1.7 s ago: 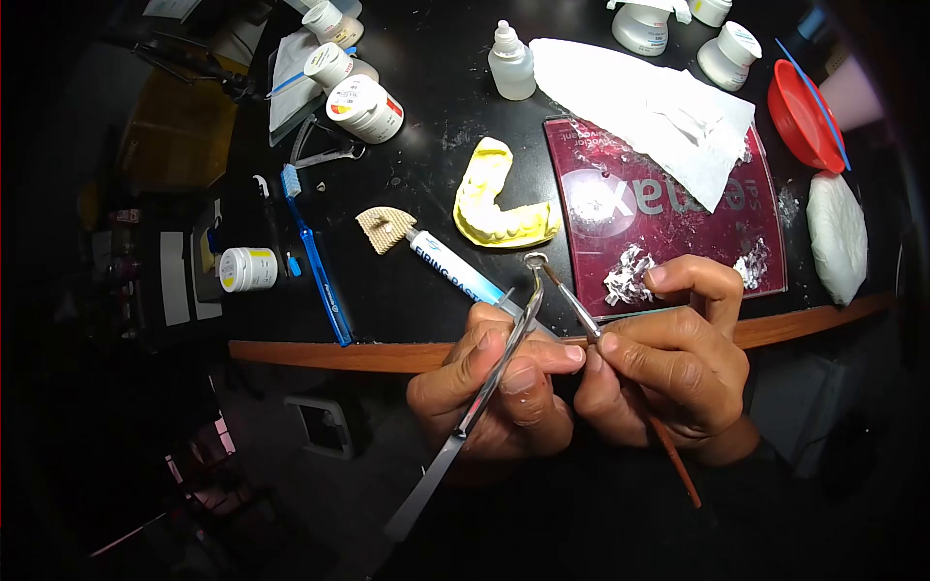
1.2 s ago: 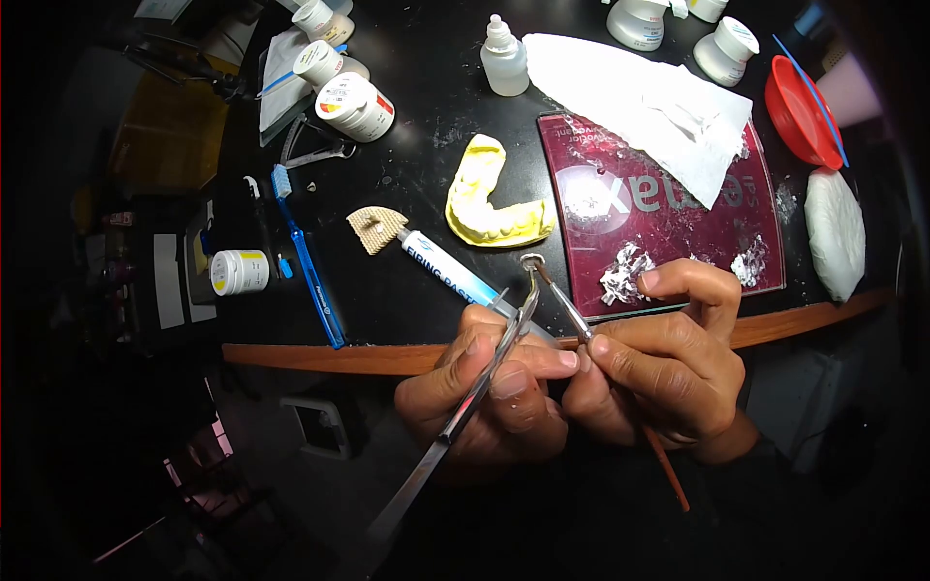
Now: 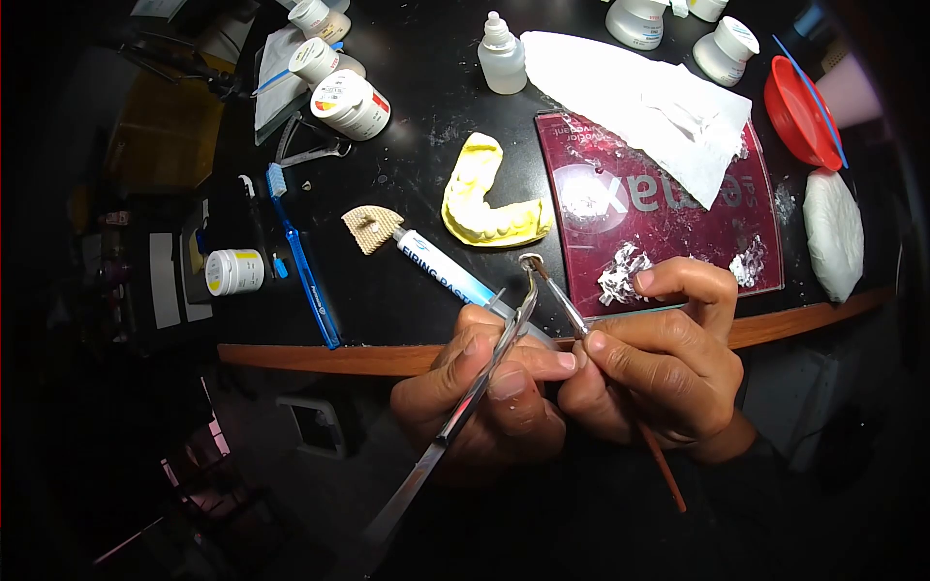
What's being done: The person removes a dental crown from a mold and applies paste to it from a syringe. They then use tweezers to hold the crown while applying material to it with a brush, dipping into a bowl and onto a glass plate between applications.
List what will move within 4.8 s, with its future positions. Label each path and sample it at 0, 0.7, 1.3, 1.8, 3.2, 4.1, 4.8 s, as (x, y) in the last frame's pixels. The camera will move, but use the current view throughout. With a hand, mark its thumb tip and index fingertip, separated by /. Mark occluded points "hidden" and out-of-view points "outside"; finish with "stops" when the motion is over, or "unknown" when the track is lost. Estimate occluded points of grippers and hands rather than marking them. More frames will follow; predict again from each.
fine brush with orange-brown handle: (618, 382) (616, 381) (618, 381) (615, 381) (614, 378) hidden (840, 404)
small white dental crown: (530, 261) (530, 260) (529, 261) (529, 260) (527, 259) (549, 266) (524, 266)
left hand: (514, 397)/(495, 331) (513, 394)/(494, 328) (516, 387)/(496, 323) (514, 384)/(492, 326) (518, 380)/(493, 329) (508, 374)/(476, 322) (514, 366)/(470, 325)
right hand: (570, 353)/(595, 348) (569, 355)/(597, 350) (569, 352)/(596, 350) (566, 354)/(594, 349) (567, 356)/(593, 346) (857, 141)/(862, 143) (827, 399)/(842, 377)

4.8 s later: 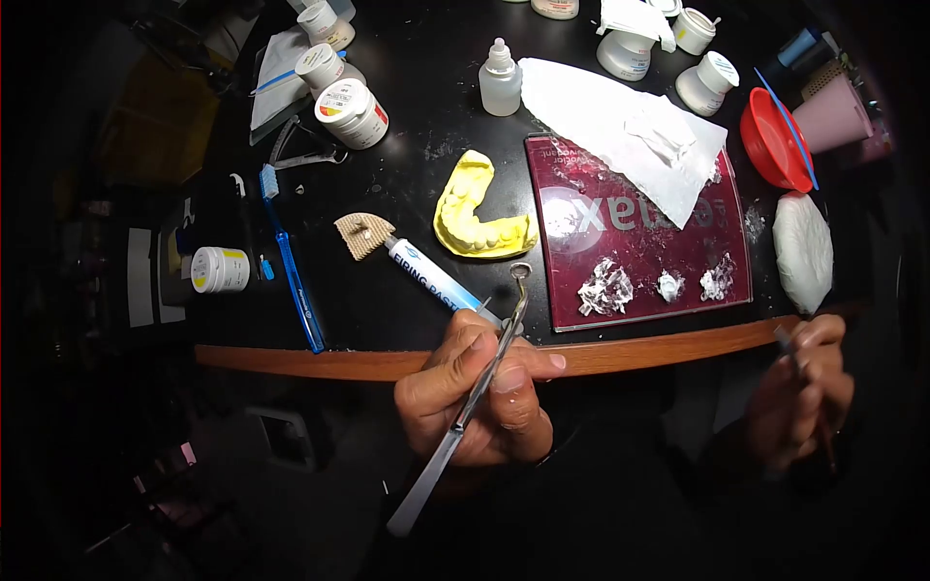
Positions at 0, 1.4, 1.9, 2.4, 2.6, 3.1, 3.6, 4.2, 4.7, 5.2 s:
metal locking tweezers: (477, 394) (542, 391) stops
fine brush with orange-brown handle: (811, 395) (611, 371) stops
left hand: (507, 364)/(473, 321) (579, 368)/(544, 351) (579, 373)/(545, 349) unknown
right hand: (797, 392)/(811, 370) (578, 356)/(591, 339) (573, 357)/(591, 341) (569, 357)/(589, 338) (572, 358)/(589, 339) (567, 360)/(588, 338) (567, 360)/(587, 341) (565, 361)/(585, 339) (563, 364)/(583, 338) (570, 361)/(587, 341)

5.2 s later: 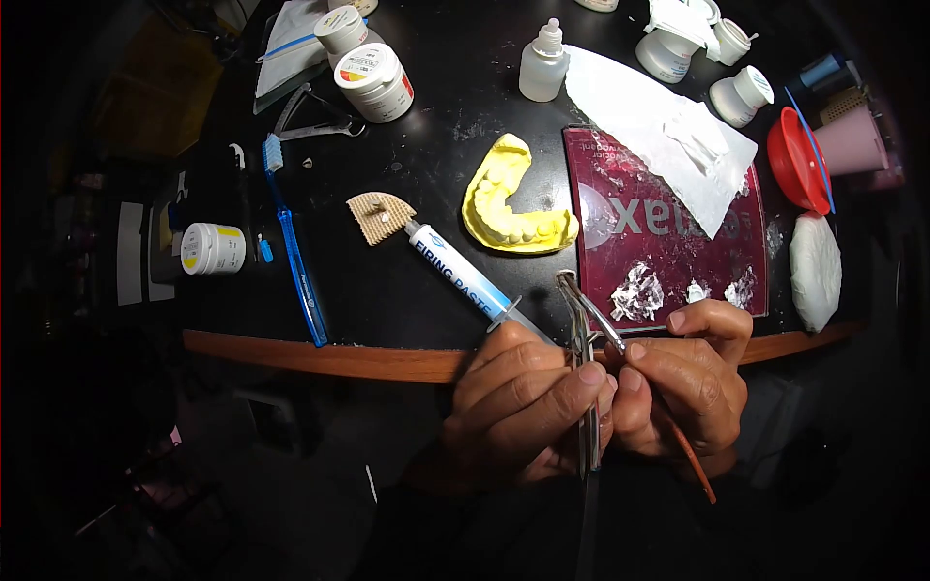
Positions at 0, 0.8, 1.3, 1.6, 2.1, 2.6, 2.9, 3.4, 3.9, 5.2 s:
metal locking tweezers: (589, 410) (588, 409) (588, 410) (587, 410) (589, 413) (597, 421) (606, 416) (616, 411) (635, 408) (631, 404)
fine brush with orange-brown handle: (647, 383) (647, 383) (649, 384) (650, 384) (866, 236) (855, 353) (818, 438) (734, 456) (681, 395) (674, 389)
small white dental crown: (565, 276) (565, 278) (566, 279) (565, 280) (615, 274) (610, 276) (609, 277) (602, 274) (620, 275) (615, 273)
left hand: (618, 391)/(606, 369) (615, 390)/(606, 369) (611, 396)/(605, 369) (610, 397)/(601, 369) (604, 399)/(603, 379) (630, 393)/(621, 385) (642, 436)/(628, 377) (629, 387)/(631, 386) (674, 389)/(669, 390) (674, 384)/(663, 386)
right hand: (609, 372)/(629, 352) (611, 373)/(628, 352) (612, 368)/(629, 352) (619, 369)/(634, 353) (845, 202)/(847, 202) (848, 327)/(850, 322) (812, 426)/(817, 420) (709, 490)/(724, 458) (654, 373)/(676, 369) (644, 368)/(663, 358)

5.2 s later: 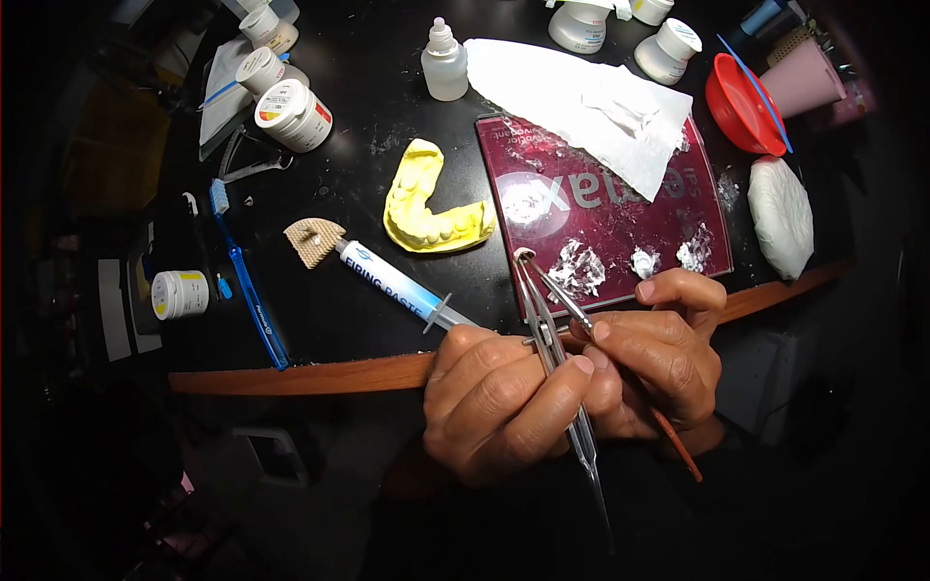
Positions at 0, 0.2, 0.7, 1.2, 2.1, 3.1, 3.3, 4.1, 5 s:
metal locking tweezers: (564, 386) (565, 387) (487, 398) hidden hidden hidden hidden hidden hidden
fine brush with orange-brown handle: (618, 365) (619, 365) (633, 377) (642, 454) (617, 375) (584, 362) (583, 361) (584, 362) (590, 365)
left hand: (613, 359)/(593, 363) (614, 361)/(595, 361) (519, 362)/(495, 346) unknown
right hand: (583, 347)/(596, 334) (583, 348)/(596, 335) (598, 353)/(615, 346) (631, 459)/(634, 462) (570, 365)/(593, 347) (542, 351)/(556, 328) (541, 353)/(555, 329) (546, 349)/(558, 326) (551, 343)/(565, 327)

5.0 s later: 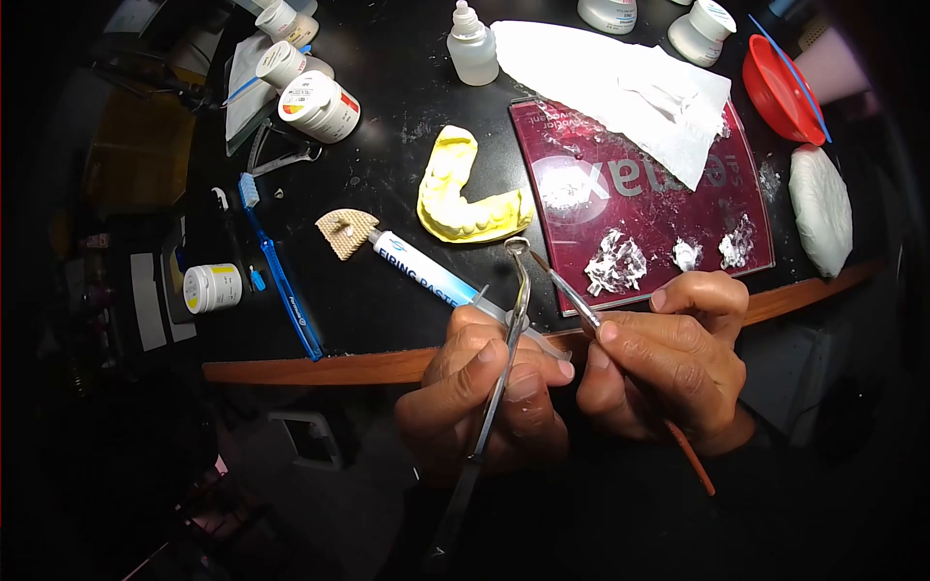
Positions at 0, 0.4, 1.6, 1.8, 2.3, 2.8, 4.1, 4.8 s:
metal locking tweezers: hidden hidden (399, 374) (399, 378) (414, 402) (389, 353) (372, 356) (365, 336)
fine brush with orange-brown handle: (628, 366) (639, 371) (736, 404) (737, 403) (735, 402) (730, 319) (684, 290) (694, 299)
small white dental crown: hidden hidden (511, 338) (515, 344) (544, 396) (532, 370) (519, 370) (511, 357)
right hand: (589, 341)/(603, 326) (593, 345)/(611, 330) (718, 386)/(735, 376) (716, 385)/(731, 376) (711, 382)/(731, 370) (684, 289)/(691, 280) (648, 264)/(638, 246) (654, 272)/(644, 251)

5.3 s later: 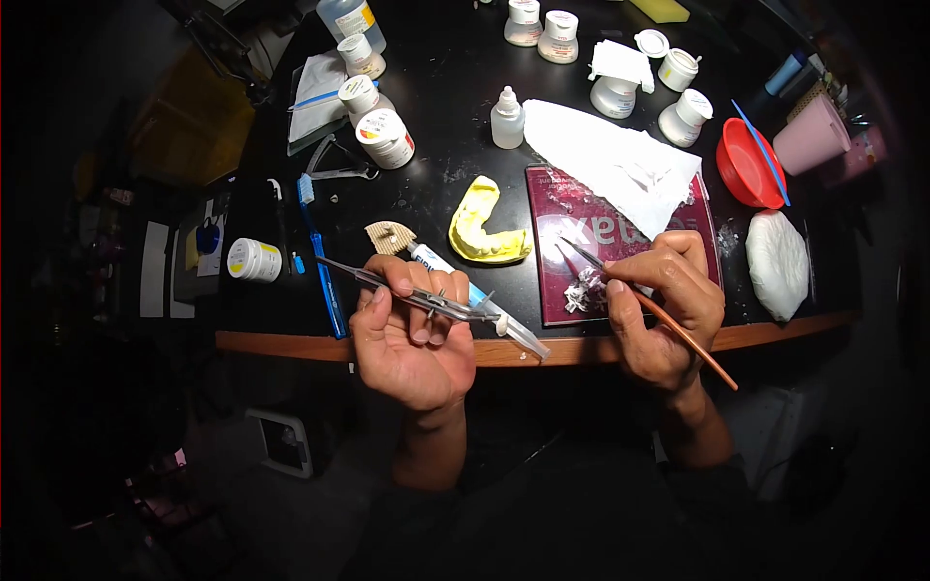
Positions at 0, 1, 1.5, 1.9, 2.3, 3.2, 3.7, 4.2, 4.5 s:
metal locking tweezers: (416, 296) (416, 293) (422, 224) (585, 85) (619, 107) (619, 130) stops
fine brush with orange-brown handle: (652, 308) (657, 330) (717, 289) (821, 198) (795, 278) (758, 310) stops
small white dental crown: (501, 325) (504, 337) (501, 294) (618, 163) (619, 217) (612, 235) stops
left hand: (372, 289)/(398, 294) (380, 280)/(405, 292) (391, 200)/(408, 220) (555, 37)/(581, 69) (585, 31)/(616, 87) (587, 55)/(619, 108) stops
right hand: (619, 287)/(617, 273) (632, 328)/(625, 308) (711, 311)/(684, 276) (788, 182)/(775, 153) (740, 250)/(778, 241) (688, 279)/(735, 280) stops

